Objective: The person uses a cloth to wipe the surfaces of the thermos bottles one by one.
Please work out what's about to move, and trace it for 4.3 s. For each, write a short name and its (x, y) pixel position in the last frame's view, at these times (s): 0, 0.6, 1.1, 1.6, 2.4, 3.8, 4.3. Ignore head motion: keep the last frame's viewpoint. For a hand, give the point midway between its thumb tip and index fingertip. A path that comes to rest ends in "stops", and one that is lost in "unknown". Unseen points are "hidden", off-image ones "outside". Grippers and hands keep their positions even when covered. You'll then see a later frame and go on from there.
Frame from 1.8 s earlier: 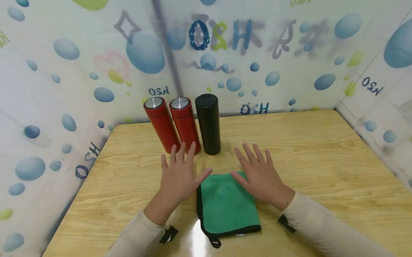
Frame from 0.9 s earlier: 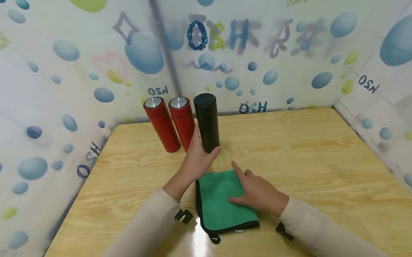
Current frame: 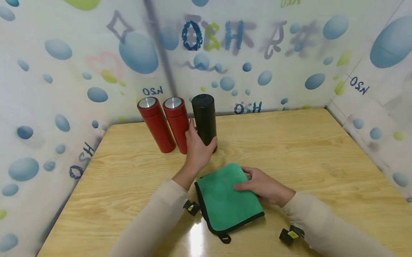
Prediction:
black thermos bottle: (205, 125) (210, 127) (206, 133) (202, 148) (211, 162) stops
green cloth with black trim: (229, 198) (224, 212) (235, 181) (237, 169) hidden (237, 165) (234, 170)
left hand: (201, 127) (206, 120) (206, 127) (204, 143) (213, 153) (211, 158) (211, 157)
right hand: (231, 179) (219, 197) (235, 170) (239, 154) unknown

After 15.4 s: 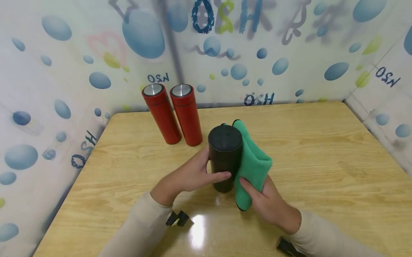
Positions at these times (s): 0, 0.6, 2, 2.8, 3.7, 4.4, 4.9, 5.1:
black thermos bottle: (225, 158) (224, 159) (225, 159) (226, 159) (227, 160) (226, 164) (219, 160) (215, 157)
left hand: (227, 155) (228, 156) (223, 156) (221, 157) (229, 159) (233, 160) (227, 155) (221, 153)
right hand: (235, 168) (235, 168) (234, 169) (238, 168) (232, 168) (234, 172) (237, 165) (243, 158)

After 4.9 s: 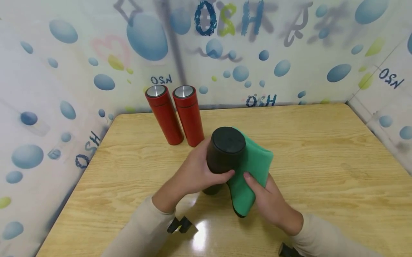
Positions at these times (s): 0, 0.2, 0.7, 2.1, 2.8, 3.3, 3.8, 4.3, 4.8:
black thermos bottle: (221, 161) (217, 158) (203, 158) (201, 166) (203, 167) (204, 172) (203, 173) (202, 173) (219, 164)
green cloth with black trim: (252, 171) (250, 168) (253, 163) (255, 162) (256, 162) (256, 162) (255, 163) (255, 164) (250, 175)
left hand: (228, 156) (223, 154) (218, 152) (219, 160) (221, 162) (222, 164) (221, 166) (220, 166) (228, 162)
right hand: (238, 166) (245, 158) (253, 157) (245, 166) (246, 162) (246, 161) (245, 160) (245, 162) (247, 159)

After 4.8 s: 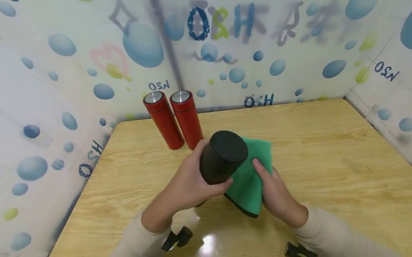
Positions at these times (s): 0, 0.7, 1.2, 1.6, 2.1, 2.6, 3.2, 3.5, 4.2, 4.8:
black thermos bottle: (216, 166) (194, 162) (191, 156) (197, 159) (199, 159) (192, 147) (240, 125) (247, 114) (253, 113) (253, 113)
green cloth with black trim: (248, 176) (234, 192) (233, 195) (232, 196) (233, 195) (231, 201) (243, 221) (247, 219) (246, 213) (246, 213)
left hand: (224, 164) (183, 137) (184, 135) (197, 141) (200, 143) (196, 131) (241, 109) (248, 100) (254, 99) (247, 102)
right hand: (245, 160) (235, 168) (237, 167) (235, 169) (236, 168) (231, 177) (236, 200) (240, 197) (240, 192) (239, 192)

